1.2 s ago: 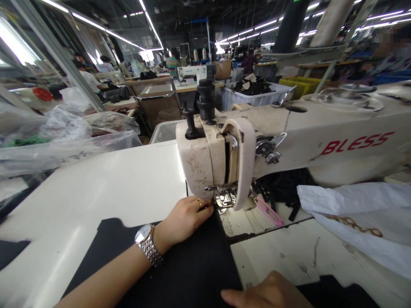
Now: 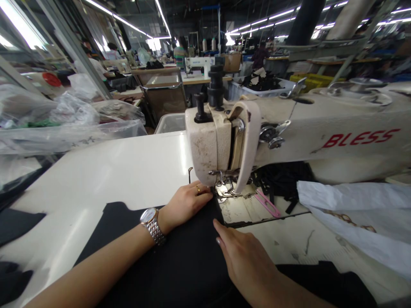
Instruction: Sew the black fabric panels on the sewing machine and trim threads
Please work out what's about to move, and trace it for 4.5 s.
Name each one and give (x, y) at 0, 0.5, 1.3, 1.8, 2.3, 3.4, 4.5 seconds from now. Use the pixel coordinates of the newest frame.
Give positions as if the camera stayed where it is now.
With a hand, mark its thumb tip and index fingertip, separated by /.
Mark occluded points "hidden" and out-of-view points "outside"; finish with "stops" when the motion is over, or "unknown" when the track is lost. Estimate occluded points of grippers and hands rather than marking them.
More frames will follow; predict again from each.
black fabric panel: (168, 258) (169, 253) (169, 250) (169, 253) (168, 252) (169, 252) (170, 242)

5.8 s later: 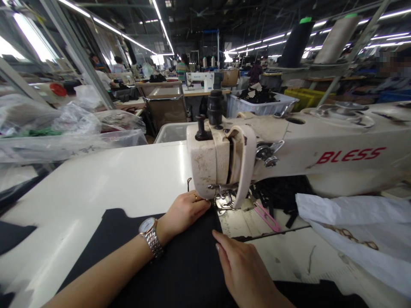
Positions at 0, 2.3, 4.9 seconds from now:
left hand: (209, 204)/(208, 209) outside unknown

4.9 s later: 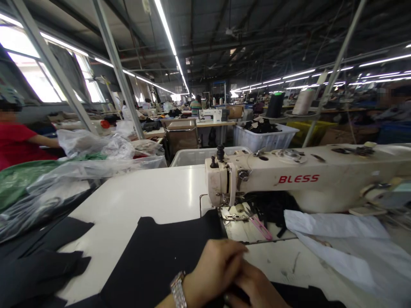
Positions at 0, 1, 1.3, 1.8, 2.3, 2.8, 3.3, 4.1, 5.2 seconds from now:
small black strap tab: hidden (237, 248) (240, 252) (239, 252) (238, 249) (230, 244) (231, 247) (227, 243) (225, 243)
small metal ring: hidden hidden hidden (342, 245) (297, 243) (239, 241) (228, 246) (226, 242) (222, 241)
right hand: (232, 285)/(219, 274) (247, 245)/(244, 248) (348, 243)/(344, 246) (347, 255)/(343, 254) unknown

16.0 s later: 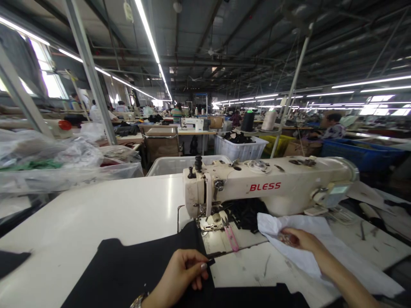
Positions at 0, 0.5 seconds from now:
right hand: (286, 239)/(282, 235) (276, 237)/(279, 242)

